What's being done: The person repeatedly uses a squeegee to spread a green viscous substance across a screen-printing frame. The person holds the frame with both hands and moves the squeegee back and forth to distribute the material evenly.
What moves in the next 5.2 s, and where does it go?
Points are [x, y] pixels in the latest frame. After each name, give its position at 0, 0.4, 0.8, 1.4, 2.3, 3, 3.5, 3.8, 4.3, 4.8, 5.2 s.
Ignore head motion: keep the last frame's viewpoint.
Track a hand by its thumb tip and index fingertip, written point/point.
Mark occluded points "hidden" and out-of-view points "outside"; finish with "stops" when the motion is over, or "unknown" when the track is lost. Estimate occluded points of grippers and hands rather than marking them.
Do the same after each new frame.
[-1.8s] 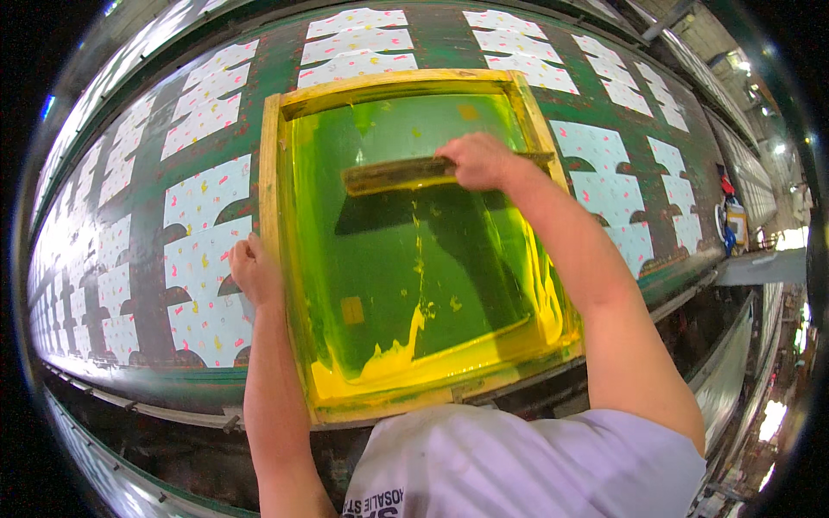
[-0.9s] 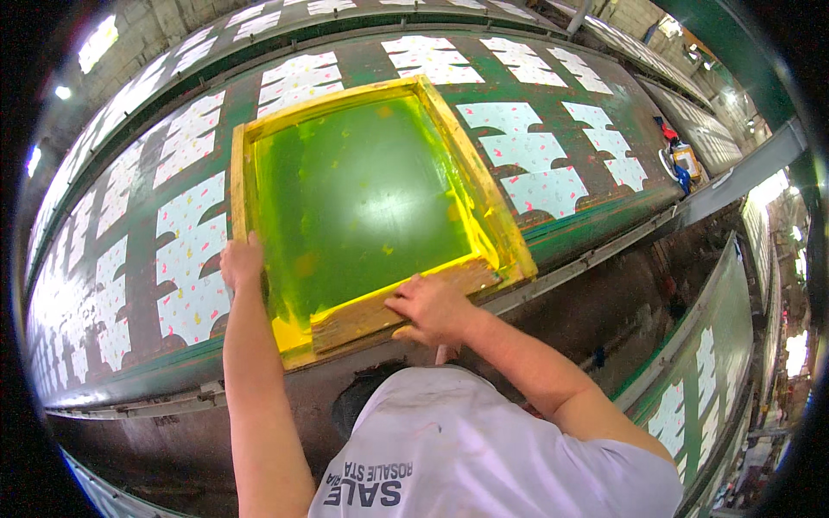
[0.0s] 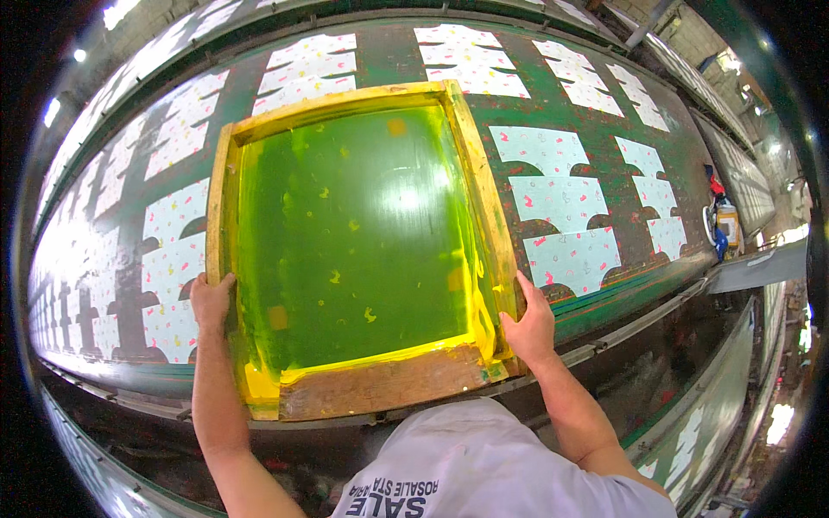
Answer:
wooden screen-printing frame with green mesh: [356, 240] [371, 234] [461, 216] [559, 213] [538, 220] [548, 229] [547, 221] [541, 214] [533, 212] [542, 221] [550, 228]
wooden squeegee: [382, 385] [383, 391] [481, 351] [580, 322] [602, 316] [593, 320] [563, 192] [537, 127] [529, 110] [565, 199] [589, 311]
left hand: [231, 277]/[215, 280] [220, 277]/[205, 276] [284, 249]/[277, 246] [419, 237]/[400, 237] [434, 250]/[418, 237] [451, 243]/[440, 227] [450, 239]/[435, 233] [447, 245]/[432, 240] [444, 248]/[429, 245] [444, 234]/[424, 238] [450, 230]/[423, 233]
right hand: [504, 314]/[520, 272] [515, 311]/[524, 271] [585, 275]/[593, 243] [640, 269]/[648, 243] [610, 323]/[601, 310] [600, 327]/[587, 317] [566, 200]/[549, 190] [539, 130]/[522, 121] [535, 110]/[518, 102] [571, 199]/[554, 193] [593, 306]/[576, 298]

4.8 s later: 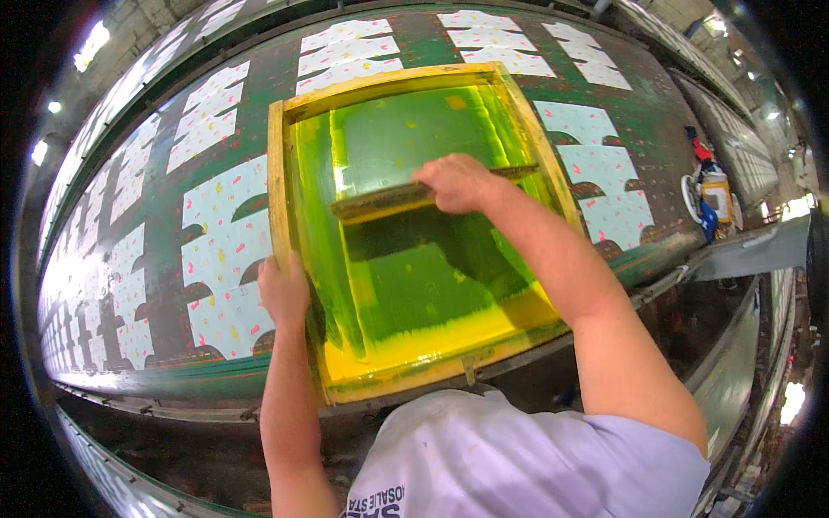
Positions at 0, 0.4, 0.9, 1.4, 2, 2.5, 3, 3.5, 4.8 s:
wooden screen-printing frame with green mesh: [417, 220] [425, 227] [431, 212] [434, 208] [433, 205] [512, 188] [595, 175] [605, 178] [593, 185]
wooden squeegee: [435, 192] [468, 326] [469, 341] [458, 340] [468, 346] [542, 316] [623, 282] [632, 280] [637, 260]
left hand: [291, 253]/[281, 258] [301, 247]/[282, 252] [296, 250]/[274, 260] [286, 257]/[264, 269] [289, 268]/[274, 270] [337, 244]/[326, 241] [481, 217]/[467, 217] [500, 214]/[484, 215] [519, 203]/[498, 197]
right hand: [442, 191]/[421, 187] [472, 320]/[448, 312] [453, 380]/[449, 344] [561, 264]/[574, 227] [570, 254]/[576, 220] [618, 225]/[622, 197] [661, 221]/[664, 200] [667, 220]/[668, 199] [646, 265]/[635, 254]

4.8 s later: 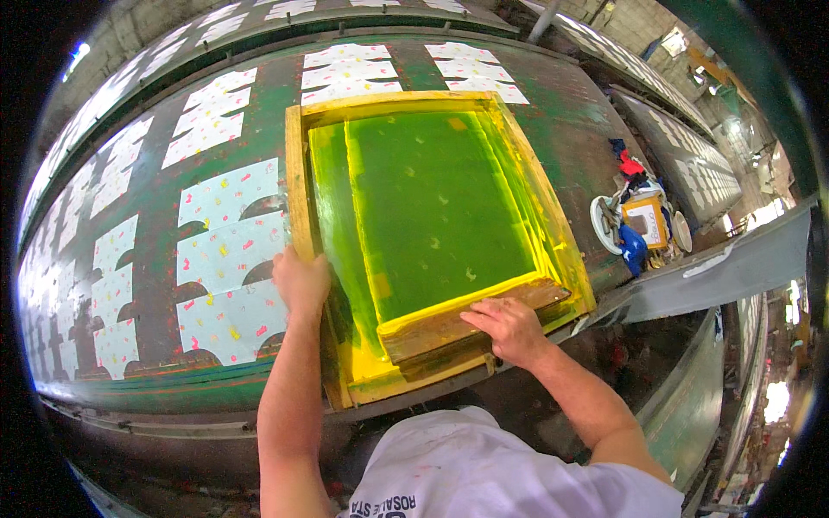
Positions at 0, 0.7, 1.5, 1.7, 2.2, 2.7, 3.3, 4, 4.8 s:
wooden screen-printing frame with green mesh: [425, 227] [419, 218] [422, 228] [426, 229] [428, 225] [421, 214] [423, 217] [256, 347] hidden
wooden squeegee: [473, 320] [419, 126] [429, 164] [451, 222] [473, 329] [467, 334] [465, 336] [464, 424] outside
left hand: [318, 257]/[299, 252] [302, 255]/[291, 267] [297, 251]/[286, 263] [298, 246]/[287, 258] [310, 244]/[287, 250] [311, 255]/[290, 258] [311, 255]/[286, 264] [179, 469]/[170, 474] unknown
right hand: [490, 325]/[467, 313] [422, 127]/[402, 120] [437, 160]/[419, 160] [461, 222]/[435, 218] [482, 340]/[463, 322] [563, 241]/[568, 217] [589, 230]/[569, 218] [576, 165]/[553, 109] unknown

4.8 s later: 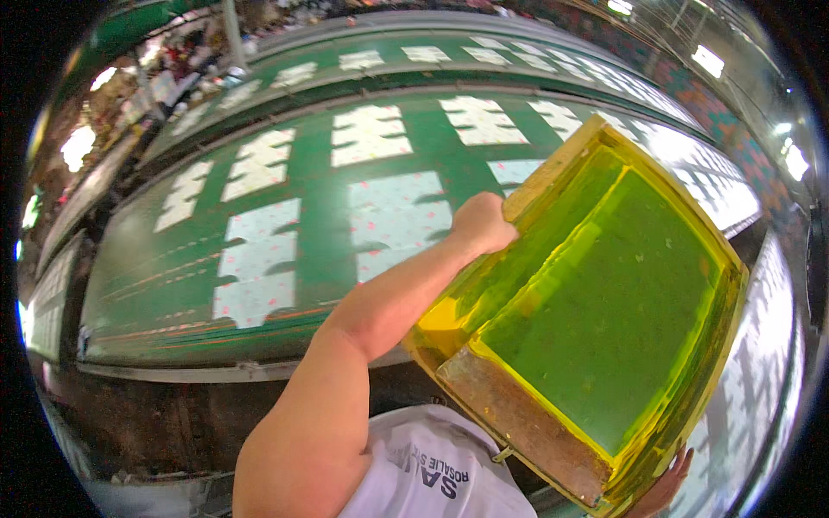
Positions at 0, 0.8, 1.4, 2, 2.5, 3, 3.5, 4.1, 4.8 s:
wooden screen-printing frame with green mesh: [596, 304] [255, 228] [240, 254] [253, 257] [280, 271] [273, 269] [253, 271] [255, 264] [259, 260]
wooden squeegee: [525, 423] [255, 324] [239, 334] [254, 338] [243, 326] [244, 324] [247, 335] [262, 235] [274, 186]
left hand: [511, 234]/[499, 221] [197, 239]/[194, 235] [188, 280]/[184, 278] [197, 283]/[193, 282] [200, 284]/[196, 285] [207, 281]/[202, 282] [206, 280]/[199, 271] [200, 280]/[196, 275] [197, 282]/[192, 278]
right hand: [669, 463]/[687, 446] [400, 251]/[407, 229] [326, 253]/[336, 246] [339, 259]/[348, 248] [273, 332]/[264, 312] [247, 339]/[239, 323] [253, 343]/[243, 328] [265, 240]/[255, 234] [276, 183]/[271, 179]

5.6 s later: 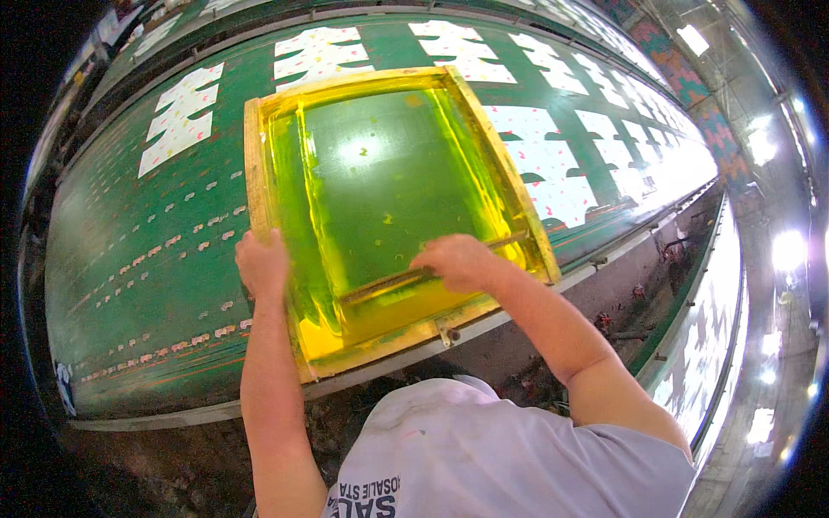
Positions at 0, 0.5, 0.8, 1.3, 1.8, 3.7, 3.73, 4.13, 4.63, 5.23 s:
wooden screen-printing frame with green mesh: [389, 207] [390, 198] [384, 193] [398, 193] [411, 183] [535, 175] [535, 176] [538, 176] [534, 177] [525, 170]
wooden squeegee: [434, 272] [443, 304] [458, 299] [436, 312] [447, 308] [588, 238] [588, 238] [591, 243] [554, 172] [509, 88]
left hand: [274, 231]/[254, 235] [265, 229]/[246, 237] [257, 231]/[240, 251] [261, 241]/[241, 253] [260, 246]/[247, 245] [467, 186]/[450, 185] [468, 186]/[451, 184] [471, 178]/[448, 180] [460, 176]/[447, 184] [454, 189]/[445, 191]
right hand: [442, 273]/[418, 267] [437, 336]/[428, 310] [499, 291]/[494, 268] [517, 237]/[525, 203] [533, 223]/[533, 194] [597, 248]/[585, 238] [594, 247]/[581, 237] [597, 254]/[586, 242] [560, 181]/[546, 170] [511, 89]/[497, 80]

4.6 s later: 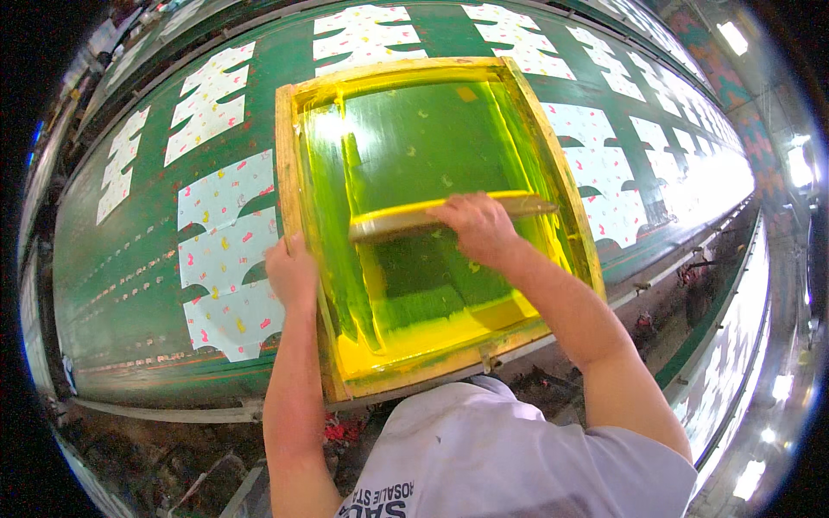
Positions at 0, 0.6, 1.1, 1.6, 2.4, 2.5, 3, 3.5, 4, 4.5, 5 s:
wooden screen-printing frame with green mesh: [427, 218] [423, 205] [420, 207] [433, 220] [429, 204] [426, 198] [447, 201] [458, 196] [541, 178] [594, 175] [599, 177]
wooden squeegee: [451, 215] [421, 83] [416, 99] [461, 237] [483, 330] [487, 330] [470, 331] [482, 334] [561, 293] [622, 275] [626, 271]
left hand: [295, 236]/[292, 241] [285, 255]/[285, 253] [283, 251]/[285, 260] [295, 234]/[275, 226] [298, 231]/[274, 245] [295, 233]/[271, 248] [293, 239]/[271, 251] [294, 249]/[278, 253] [380, 208]/[365, 207] [491, 202]/[478, 201] [506, 201]/[490, 200]
right hand: [462, 227]/[434, 213] [423, 84]/[404, 74] [418, 97]/[402, 88] [464, 242]/[445, 234] [478, 364]/[473, 339] [507, 344]/[502, 324] [564, 257]/[579, 222] [586, 246]/[592, 211] [631, 221]/[633, 194] [658, 222]/[660, 200] [658, 224]/[661, 203]

